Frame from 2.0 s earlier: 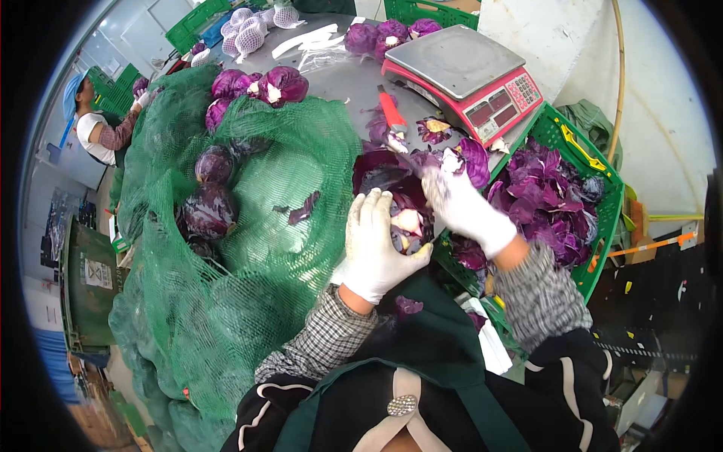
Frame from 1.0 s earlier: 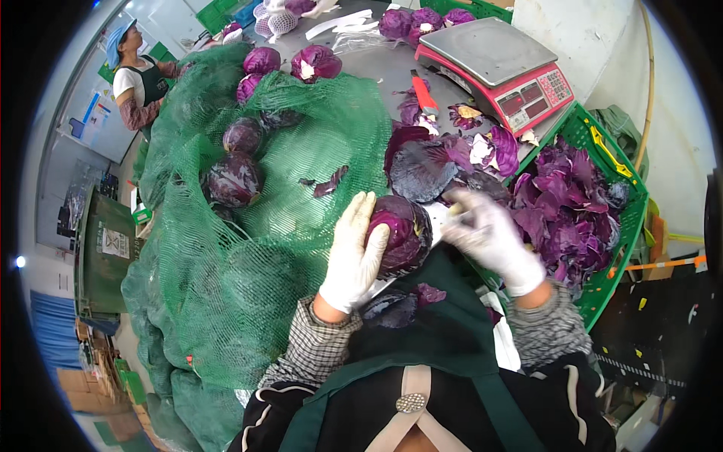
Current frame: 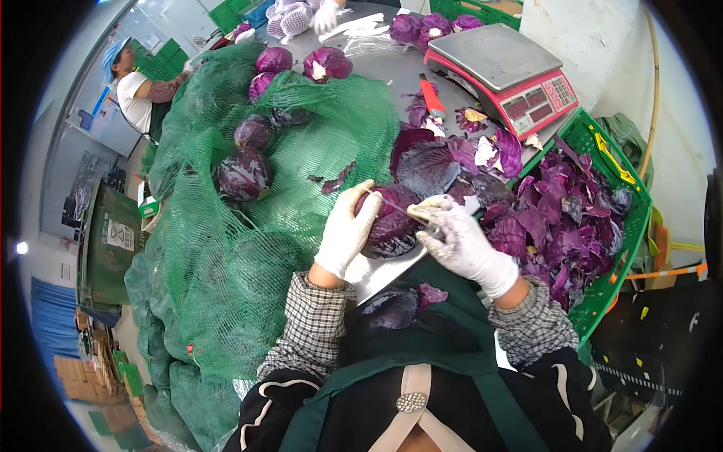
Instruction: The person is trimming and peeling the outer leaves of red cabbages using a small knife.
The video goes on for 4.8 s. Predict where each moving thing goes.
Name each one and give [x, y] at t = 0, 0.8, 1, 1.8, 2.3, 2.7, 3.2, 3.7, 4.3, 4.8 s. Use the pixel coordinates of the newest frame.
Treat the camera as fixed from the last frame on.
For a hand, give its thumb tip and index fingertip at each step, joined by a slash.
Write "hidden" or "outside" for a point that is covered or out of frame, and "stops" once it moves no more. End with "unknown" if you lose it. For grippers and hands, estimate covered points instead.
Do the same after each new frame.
red cabbage: [389, 221] [402, 222] [395, 224] [397, 213] [398, 205] [384, 194] [378, 203] [370, 217] [403, 215] [393, 219]
small curved knife: [420, 220] [440, 229] [430, 214] [434, 223] [408, 164] [411, 169] [430, 156] [579, 142] [504, 163] [436, 183]
dark cabbage leaf: hidden hidden hidden hidden hidden hidden [416, 192] [549, 188] [555, 170] [555, 170]
left hand: [377, 200]/[371, 186] [394, 200]/[381, 184] [392, 198]/[378, 186] [390, 221]/[371, 221] [412, 242]/[393, 169] [406, 227]/[369, 162] [396, 227]/[347, 179] [377, 243]/[338, 195] [410, 247]/[377, 187] [399, 279]/[363, 225]
right hand: [425, 237]/[419, 211] [438, 246]/[436, 237] [427, 228]/[421, 218] [413, 237]/[412, 208] [421, 200]/[419, 191] [419, 206]/[421, 180] [432, 178]/[430, 190] [561, 175]/[568, 161] [404, 261]/[407, 252] [428, 228]/[424, 207]

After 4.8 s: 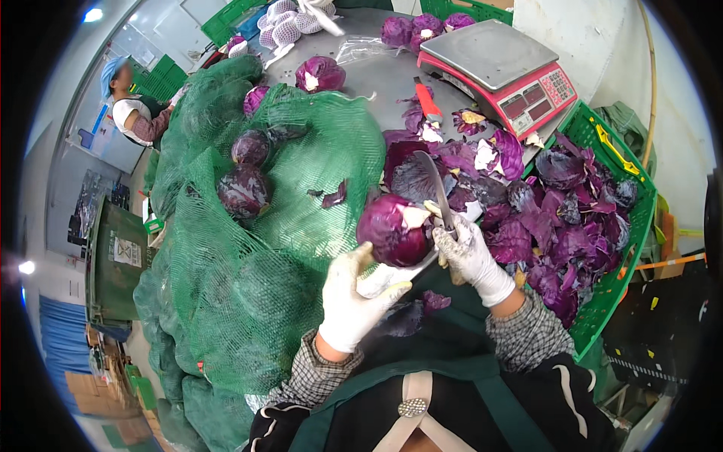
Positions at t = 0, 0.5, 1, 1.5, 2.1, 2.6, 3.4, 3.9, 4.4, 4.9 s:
red cabbage: [394, 229] [400, 243] [408, 240] [378, 266] [387, 247] [385, 240] [348, 242] [346, 219] [366, 284] [390, 221]
small curved knife: [437, 190] [426, 231] [404, 204] [413, 177] hidden hidden [391, 211] [398, 205] [432, 193] [460, 184]
large purple cabbage leaf: hidden hidden hidden hidden hidden hidden hidden hidden [447, 180] [524, 214]
left hand: [403, 289]/[365, 237] [415, 271]/[384, 212] [424, 257]/[393, 204] [395, 302]/[352, 248] [394, 267]/[346, 212] [396, 273]/[358, 217] [327, 251]/[338, 228] [308, 248]/[325, 205] [380, 261]/[391, 236] [366, 248]/[360, 189]
right hand: [431, 237]/[426, 214] [428, 249]/[427, 215] [431, 235]/[429, 204] [433, 203]/[431, 220] [512, 215]/[527, 179] [420, 250]/[424, 237] [388, 253]/[387, 227] [386, 256]/[401, 199] [500, 153]/[499, 141] [429, 240]/[425, 211]

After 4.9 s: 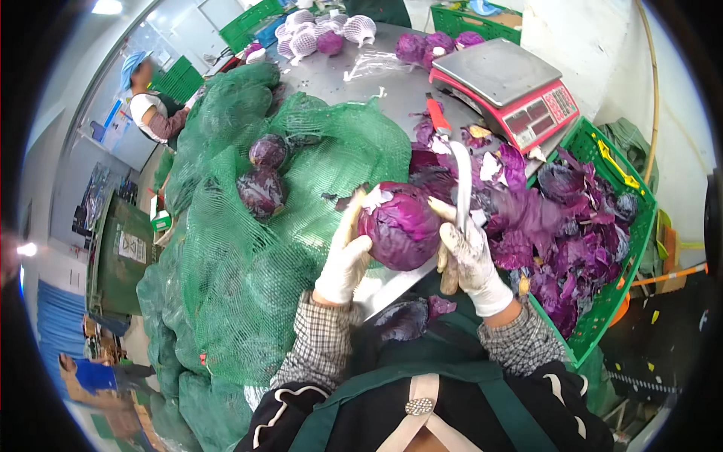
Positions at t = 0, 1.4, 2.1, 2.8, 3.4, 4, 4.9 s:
red cabbage: [399, 225] [422, 235] [392, 270] [411, 253] [423, 246] [412, 248] [412, 226]
small curved knife: [463, 192] [421, 196] [403, 207] [456, 235] [457, 242] [458, 250] hidden
left hand: [376, 247]/[372, 196] [442, 254]/[406, 208] [400, 283]/[359, 244] [400, 240]/[396, 226] [412, 229]/[411, 228] [388, 228]/[395, 228] [431, 260]/[405, 200]
right hand: [434, 243]/[431, 218] [443, 215]/[442, 209] [436, 230]/[438, 219] [468, 235]/[476, 196] [435, 264]/[438, 254] [429, 271]/[431, 266] [430, 242]/[424, 220]

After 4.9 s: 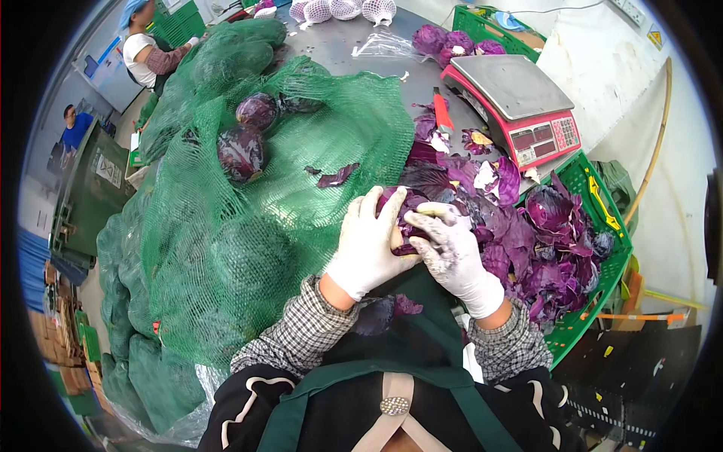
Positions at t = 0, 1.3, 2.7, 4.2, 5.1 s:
red cabbage: [401, 219] [378, 228] [354, 250] [358, 262] [352, 216]
small curved knife: hidden [485, 193] [455, 166] [475, 172] [469, 202]
left hand: [413, 257]/[400, 191] [381, 272]/[357, 203] [336, 273]/[329, 230] [366, 281]/[337, 230] [312, 209]/[348, 193]
right hand: [417, 240]/[416, 216] [480, 215]/[482, 209] [459, 195]/[458, 189] [456, 202]/[461, 195] [448, 229]/[448, 214]

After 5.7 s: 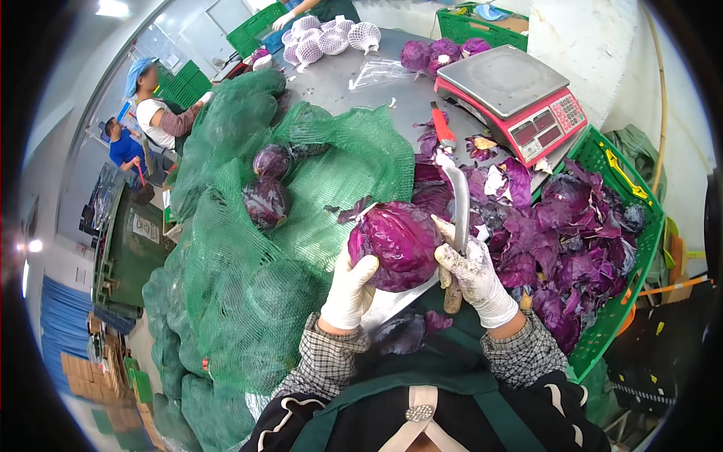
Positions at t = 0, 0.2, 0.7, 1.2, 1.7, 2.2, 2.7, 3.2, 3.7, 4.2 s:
red cabbage: [394, 245] [399, 233] [322, 88] [490, 53] [485, 56] [472, 52] [473, 52] [382, 57] [300, 94] [300, 94]
small curved knife: [460, 212] [462, 202] [477, 185] [472, 195] [470, 195] [469, 193] [470, 188] [481, 188] [487, 186] [474, 176]
left hand: [370, 256]/[374, 219] [380, 246]/[376, 207] [289, 91]/[305, 86] [505, 78]/[471, 43] [494, 83]/[465, 34] [480, 69]/[441, 30] [474, 55]/[428, 28] [394, 52]/[381, 52] [311, 77]/[310, 87] [285, 178]/[274, 177]
right hand: [435, 252]/[431, 221] [443, 235]/[435, 211] [465, 204]/[464, 195] [460, 213]/[459, 208] [462, 209]/[456, 204] [461, 208]/[457, 203] [463, 207]/[458, 202] [472, 211]/[468, 207] [480, 210]/[477, 206] [467, 204]/[460, 195]

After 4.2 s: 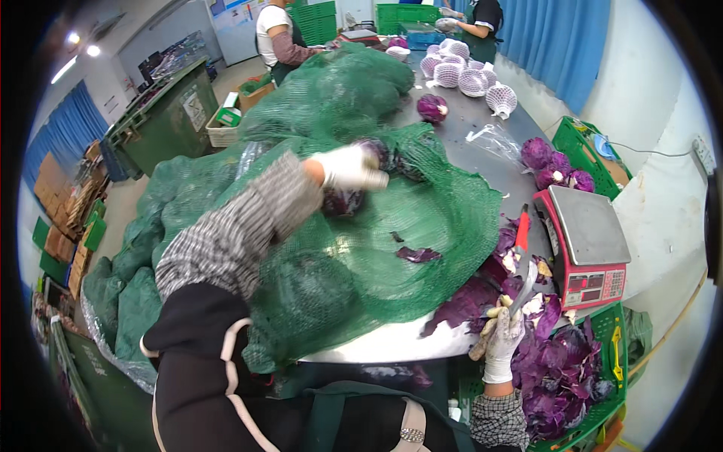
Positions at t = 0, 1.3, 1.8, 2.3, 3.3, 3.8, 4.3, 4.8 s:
small curved knife: [524, 290] [605, 404] [605, 396] [515, 272] [489, 283] [473, 289] [507, 326] [485, 324]
red cabbage with dark outer leaves: hidden hidden hidden hidden [342, 279] [401, 289] [481, 316] [481, 309]
green mesh sack: [356, 243] [356, 243] [356, 243] [344, 252] [311, 226] stops
pile of loose cabbage leaves: [488, 292] [515, 301] [567, 353] hidden hidden hidden hidden hidden
left hand: [384, 185]/[371, 174] [493, 314]/[501, 254] [556, 393]/[563, 352] [343, 259]/[320, 244] [348, 317]/[318, 256] [395, 343]/[361, 249] [464, 342]/[489, 272] [470, 330]/[487, 267]
right hand: [505, 309]/[504, 297] [583, 410]/[590, 395] [583, 401]/[587, 389] [495, 284]/[497, 270] [391, 282]/[391, 274] [428, 329]/[441, 308] [479, 354]/[493, 342] [481, 365]/[492, 357]

